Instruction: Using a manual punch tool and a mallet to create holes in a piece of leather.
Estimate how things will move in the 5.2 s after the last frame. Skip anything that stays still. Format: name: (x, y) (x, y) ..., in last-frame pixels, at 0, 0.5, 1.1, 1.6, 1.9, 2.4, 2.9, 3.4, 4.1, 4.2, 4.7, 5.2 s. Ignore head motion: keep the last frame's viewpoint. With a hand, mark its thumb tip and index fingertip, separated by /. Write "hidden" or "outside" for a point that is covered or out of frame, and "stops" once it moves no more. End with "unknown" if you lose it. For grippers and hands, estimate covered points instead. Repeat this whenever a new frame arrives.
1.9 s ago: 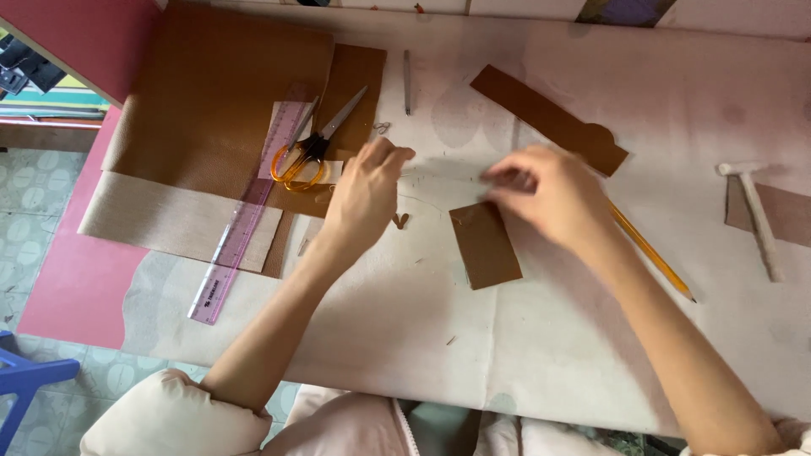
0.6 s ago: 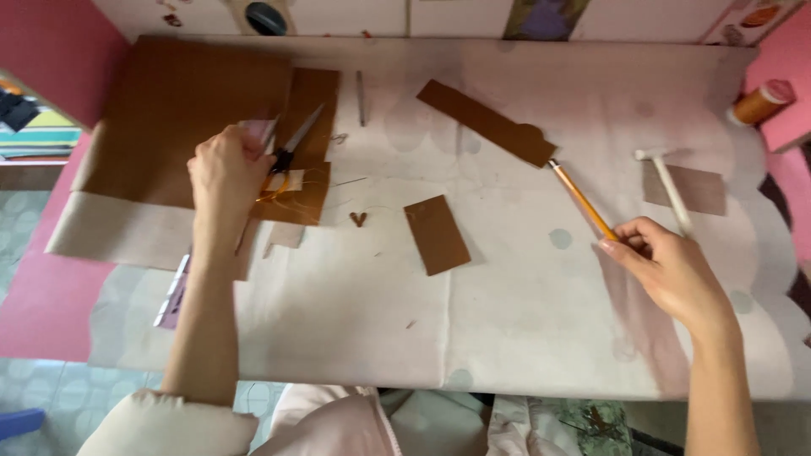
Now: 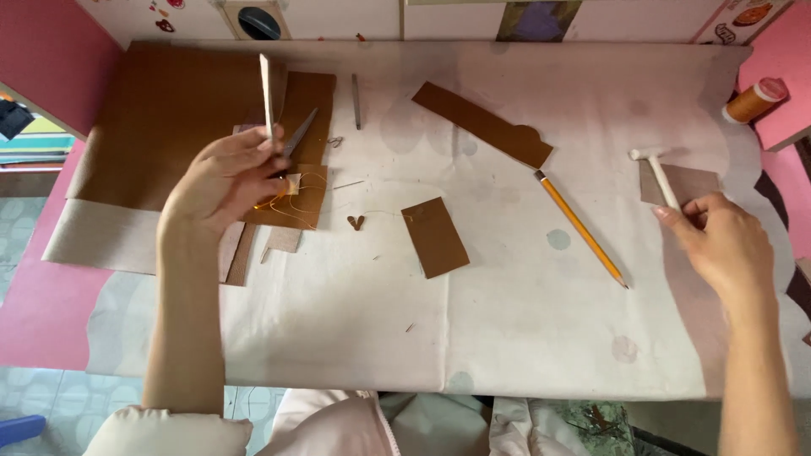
small white mallet: (664, 187) (560, 184) (457, 176) (453, 175) (453, 174) (456, 175) (482, 162) (483, 183) (459, 210) (483, 196) (660, 202) (555, 156)
metal punch tool: (267, 104) (394, 181) (395, 191) (398, 192) (399, 192) (402, 195) (398, 194) (410, 202) (423, 208) (425, 209) (417, 208) (418, 210)
left hand: (273, 149)/(282, 139) (410, 194)/(416, 204) (406, 202)/(408, 207) (408, 201)/(410, 208) (408, 202)/(408, 208) (409, 202)/(410, 208) (407, 203)/(409, 207) (409, 209)/(406, 219) (417, 212)/(398, 226) (420, 215)/(404, 225) (412, 210)/(392, 230) (414, 213)/(394, 232)
right hand: (659, 208)/(687, 224) (560, 203)/(544, 229) (452, 190)/(453, 214) (447, 191)/(452, 217) (448, 192)/(451, 217) (449, 194)/(440, 212) (469, 189)/(472, 202) (514, 196)/(515, 212) (534, 247)/(531, 247) (541, 242)/(555, 244) (600, 233)/(602, 245) (584, 240)/(576, 235)

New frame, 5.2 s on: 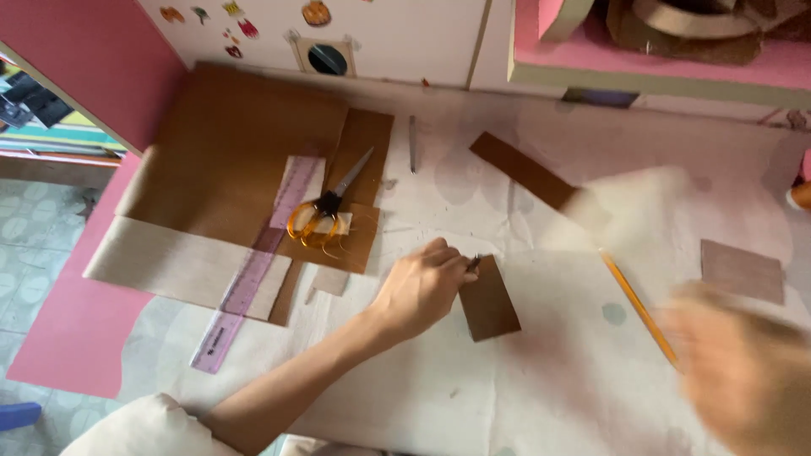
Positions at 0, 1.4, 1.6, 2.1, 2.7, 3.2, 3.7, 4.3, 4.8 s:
small white mallet: (640, 241) (581, 214) (571, 214) (486, 214) (479, 209) (478, 207) (477, 208) (512, 199) (777, 311)
metal punch tool: (473, 265) (418, 215) (430, 216) (466, 252) (454, 243) (459, 250) (460, 251) (465, 253) (468, 256)
small brown leather rectangle: (488, 299) (460, 232) (474, 233) (486, 290) stops
left hand: (469, 269)/(446, 285) (437, 224)/(445, 238) (449, 238)/(454, 240) (464, 266)/(455, 273) (460, 262)/(445, 273) (471, 257)/(458, 268) (471, 259)/(457, 270) (469, 262)/(462, 269) (465, 264)/(466, 273)
right hand: (665, 333)/(654, 325) (582, 265)/(575, 316) (578, 261)/(560, 315) (481, 280)/(505, 276) (469, 275)/(493, 265) (472, 275)/(494, 265) (473, 276)/(494, 266) (532, 250)/(534, 273) (700, 328)/(690, 342)

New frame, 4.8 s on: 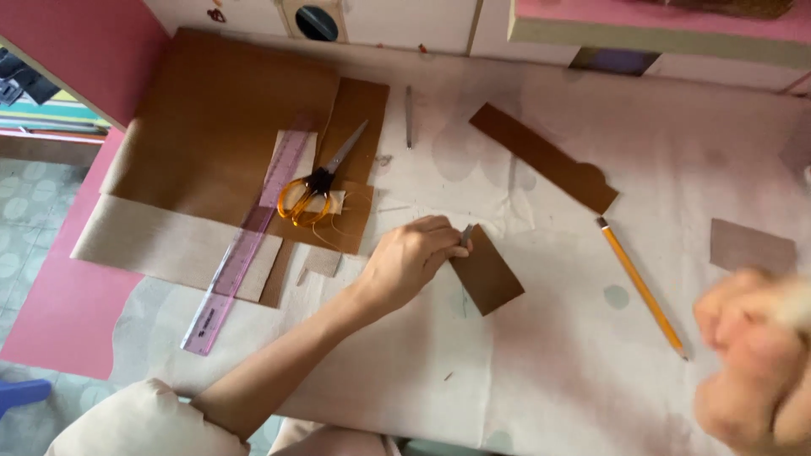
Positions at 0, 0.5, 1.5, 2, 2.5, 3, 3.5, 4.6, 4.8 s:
small white mallet: (796, 299) (530, 251) (787, 364) (562, 233) (512, 257) (486, 190) (476, 189) stops
right hand: (710, 316)/(697, 331) (593, 296)/(608, 301) (578, 294)/(609, 307) (613, 309)/(625, 314) (568, 294)/(587, 291) (481, 262)/(503, 259) (462, 256)/(495, 251) (469, 260)/(491, 252) (470, 259)/(491, 252)

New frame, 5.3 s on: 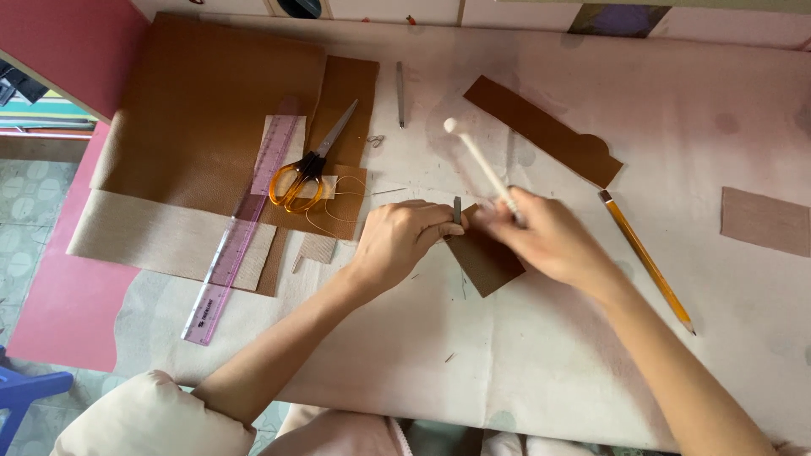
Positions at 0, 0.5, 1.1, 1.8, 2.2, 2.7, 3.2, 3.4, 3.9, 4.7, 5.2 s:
small white mallet: (484, 166) (532, 229) (556, 223) (513, 241) (532, 146) (495, 152) (493, 154) (494, 154) (490, 155) (488, 153) (635, 104)
left hand: (464, 226)/(449, 231) (464, 230)/(461, 230) (460, 227)/(457, 231) (450, 230)/(449, 238) (465, 229)/(452, 236) (463, 229)/(445, 231) (463, 224)/(446, 227) (460, 215)/(454, 214) (462, 220)/(455, 227) stops
right hand: (487, 222)/(503, 236) (595, 271)/(610, 286) (623, 272)/(646, 282) (606, 270)/(621, 261) (516, 219)/(522, 237) (468, 241)/(491, 223) (472, 240)/(492, 224) (471, 237)/(494, 220) (469, 238)/(492, 221) (468, 237)/(493, 223) (624, 206)/(608, 241)

